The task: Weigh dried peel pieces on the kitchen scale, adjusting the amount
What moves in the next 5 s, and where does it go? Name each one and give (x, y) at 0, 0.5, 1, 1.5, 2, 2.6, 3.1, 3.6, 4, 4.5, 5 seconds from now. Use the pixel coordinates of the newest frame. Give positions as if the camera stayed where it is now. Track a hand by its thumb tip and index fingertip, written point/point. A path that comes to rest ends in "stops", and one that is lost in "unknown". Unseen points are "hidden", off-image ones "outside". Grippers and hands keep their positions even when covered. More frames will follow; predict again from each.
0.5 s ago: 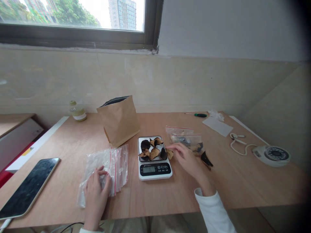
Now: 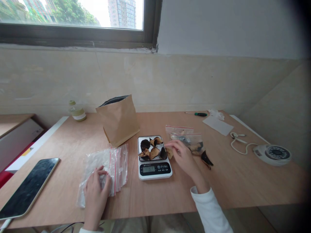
long dark curved peel: (207, 159) (207, 159) (207, 159) (207, 159) (206, 159) (176, 150) (156, 140) stops
broad dark peel piece: (163, 153) (163, 153) (163, 150) (187, 160) (195, 175) stops
large tan peel piece: (155, 153) (155, 153) (155, 153) (155, 153) (155, 153) (155, 153) (155, 153) (155, 153) (155, 153) (154, 154) (209, 161)
small curled tan peel: (158, 140) (158, 140) (159, 141) (180, 147) (184, 156) stops
oval dark-rimmed orange peel: (153, 142) (153, 142) (157, 144) (178, 152) (186, 163) stops
right hand: (174, 148)/(165, 148) (156, 153)/(155, 140) (159, 146)/(158, 141) (179, 155)/(179, 151) (205, 160)/(207, 153) (176, 152)/(173, 149) (176, 157)/(171, 155) (175, 171)/(170, 170) (160, 155)/(161, 153) (158, 150)/(160, 153) (214, 157)/(216, 158)

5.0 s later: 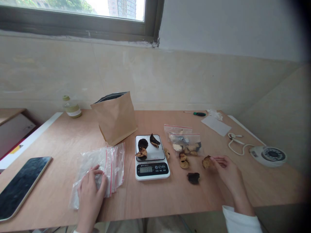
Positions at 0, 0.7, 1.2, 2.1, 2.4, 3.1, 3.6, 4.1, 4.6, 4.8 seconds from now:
broad dark peel piece: (193, 178) (193, 178) (193, 178) (193, 178) (193, 178) (193, 178) (193, 177) (194, 177) (171, 163) (156, 156)
small curled tan peel: (183, 157) (183, 157) (164, 153) (153, 148) stops
small pale peel scrap: (167, 154) (167, 154) (167, 154) (167, 154) (167, 154) (169, 157) (169, 156) (172, 166) stops
right hand: (212, 158)/(214, 159) (183, 166)/(185, 160) (163, 153)/(162, 151) (184, 162)/(182, 156) (184, 163)/(180, 159) (176, 158)/(169, 156) (175, 157)/(168, 153) (192, 172)/(187, 162) (176, 161)/(173, 158) (163, 153)/(164, 150)

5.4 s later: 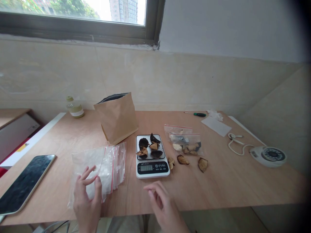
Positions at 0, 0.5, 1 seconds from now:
clear empty zip bag: (89, 172) (116, 178) (109, 166)
left hand: (100, 179)/(97, 181) (106, 181)/(106, 184) (98, 171)/(97, 176)
right hand: (151, 191)/(144, 192) (126, 179)/(124, 192) (138, 186)/(133, 199)

